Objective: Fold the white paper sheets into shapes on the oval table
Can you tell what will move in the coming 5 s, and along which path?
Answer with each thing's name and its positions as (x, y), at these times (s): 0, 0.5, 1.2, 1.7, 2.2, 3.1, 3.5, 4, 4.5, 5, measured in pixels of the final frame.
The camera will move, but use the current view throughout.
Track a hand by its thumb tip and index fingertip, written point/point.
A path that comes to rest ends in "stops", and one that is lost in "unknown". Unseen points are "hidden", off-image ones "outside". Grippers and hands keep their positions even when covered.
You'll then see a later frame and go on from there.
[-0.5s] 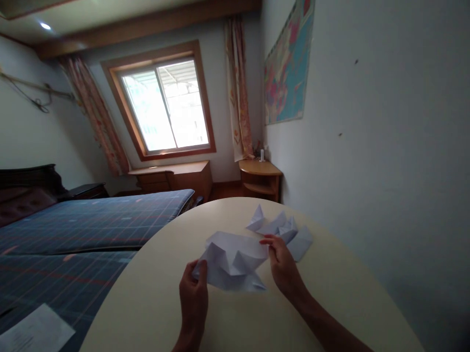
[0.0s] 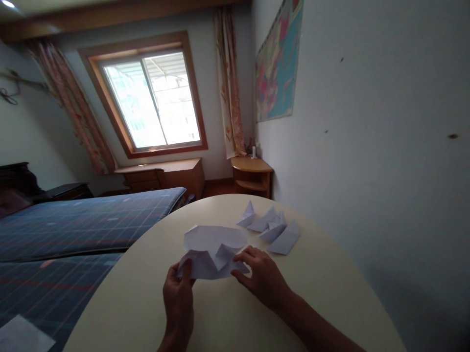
white folded paper: (215, 253) (204, 246) (220, 273) (222, 264) (222, 267) (205, 272) (208, 297) (205, 292) (193, 280) (181, 282)
flat white folded paper: (286, 239) (286, 239) (286, 239) (286, 239) (286, 239) (286, 239) (286, 239) (286, 239) (297, 233) (230, 256)
left hand: (190, 259)/(189, 261) (181, 258)/(181, 255) (198, 273)/(192, 276) unknown
right hand: (236, 273)/(233, 263) (243, 255)/(241, 258) (248, 245)/(243, 261) (245, 251)/(246, 241) (247, 261)/(247, 230) (241, 274)/(237, 249) (238, 284)/(223, 270) (230, 317)/(222, 279) (277, 256)/(271, 248) (234, 262)/(231, 262)

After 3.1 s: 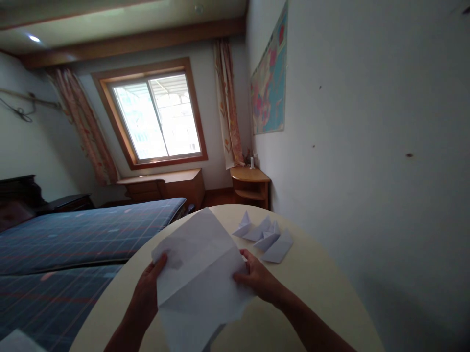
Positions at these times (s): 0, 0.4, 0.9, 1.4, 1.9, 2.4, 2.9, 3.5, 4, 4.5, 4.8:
white folded paper: (201, 278) (203, 301) (201, 299) (191, 286) (179, 285) stops
flat white folded paper: (279, 248) (279, 248) (279, 248) (287, 241) (222, 262) (227, 260) (235, 262) (235, 263) (216, 286) (232, 308) (222, 296)
left hand: (171, 258)/(173, 255) (185, 280)/(185, 262) (203, 283)/(198, 265) (202, 275)/(196, 260) (211, 283)/(212, 263) (211, 293)/(213, 270) (209, 290)/(215, 272) (205, 287)/(212, 275) (212, 296)/(215, 275) (211, 289)/(220, 278) (206, 281)/(212, 277)
right hand: (233, 279)/(231, 257) (232, 290)/(218, 277) (224, 321)/(217, 285) (269, 263)/(264, 255) (226, 265)/(223, 267) (221, 287)/(215, 282) (220, 295)/(219, 302) (221, 291)/(211, 285) (218, 296)/(223, 297) (220, 291)/(224, 291) (225, 281)/(221, 278)

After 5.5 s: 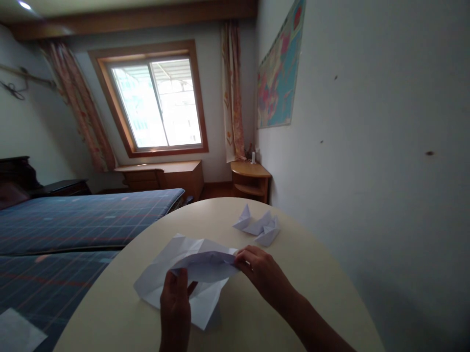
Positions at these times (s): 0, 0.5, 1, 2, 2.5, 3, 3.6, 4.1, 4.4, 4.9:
flat white folded paper: (206, 266) (204, 270) (200, 273) (198, 273) (201, 275) (206, 276) (215, 271) (225, 285) (225, 279) (221, 277)
left hand: (185, 268)/(188, 266) (191, 263)/(191, 260) (191, 267)/(189, 260) (194, 267)/(187, 256) (203, 278)/(193, 257) unknown
right hand: (235, 264)/(235, 266) (232, 270)/(240, 272) (232, 278)/(228, 277) (215, 295)/(206, 296) (221, 286)/(214, 287) (229, 281)/(225, 284) (241, 262)/(231, 261) (231, 269)/(230, 270) (236, 256)/(238, 260) (236, 262)/(234, 264)

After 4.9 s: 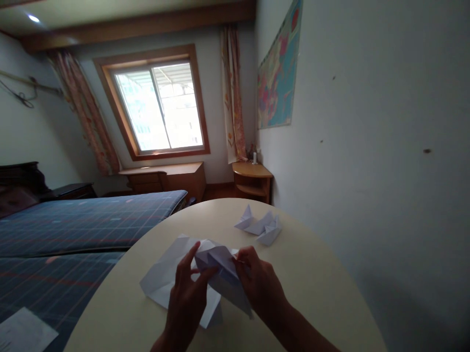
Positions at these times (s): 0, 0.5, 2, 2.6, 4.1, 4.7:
flat white folded paper: (222, 274) (234, 274) (204, 267) (189, 280) (181, 270) (181, 270)
white paper boat: (269, 233) (269, 233) (269, 233) (269, 233) (226, 259) (230, 274)
left hand: (204, 275)/(218, 269) (207, 289)/(215, 294) (168, 248)/(171, 244) (165, 249)/(168, 248) (220, 271)/(219, 254) (218, 276)/(225, 260)
right hand: (237, 260)/(236, 261) (252, 243)/(248, 239) (231, 260)/(218, 253) (216, 265)/(219, 271) (226, 274)/(219, 266) (224, 271)/(230, 276)

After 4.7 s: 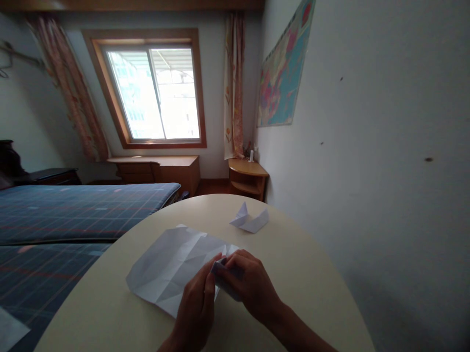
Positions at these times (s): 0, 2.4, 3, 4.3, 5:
white paper boat: (226, 274) (216, 267) (219, 270) (225, 265) (232, 295)
left hand: (213, 274)/(221, 258) (209, 264)/(196, 246) (217, 276)/(198, 250) (217, 270)/(209, 251) (215, 266)/(229, 261)
right hand: (220, 270)/(225, 275) (235, 264)/(233, 263) (231, 262)/(229, 261) (238, 259)/(232, 250) (233, 270)/(231, 276)

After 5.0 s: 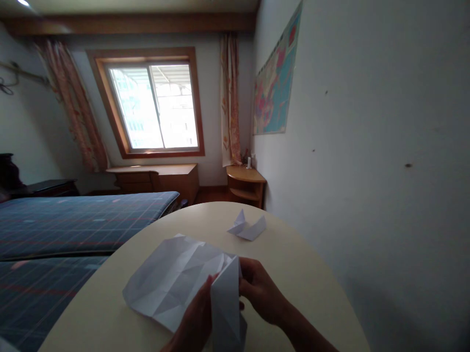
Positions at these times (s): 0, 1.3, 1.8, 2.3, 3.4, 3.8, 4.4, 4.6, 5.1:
white paper boat: (227, 303) (207, 284) (218, 274) (217, 258) (206, 235) (189, 259) (183, 280) (180, 279) (176, 277)
slim white folded paper: (253, 230) (253, 230) (253, 230) (253, 230) (253, 230) (253, 230) (253, 230) (253, 230) (274, 240)
left hand: (211, 275)/(225, 269) (190, 266)/(192, 261) (211, 286)/(209, 278) (192, 261)/(193, 255) (178, 253)/(178, 258) (146, 260)/(153, 251) (188, 278)/(189, 259) (195, 286)/(195, 265) (209, 268)/(207, 253)
right hand: (227, 278)/(225, 285) (237, 250)/(228, 250) (237, 269)/(229, 262) (253, 240)/(241, 236) (251, 241)/(249, 235) (230, 258)/(233, 237) (203, 311)/(202, 294) (234, 259)/(228, 253) (243, 243)/(240, 240)

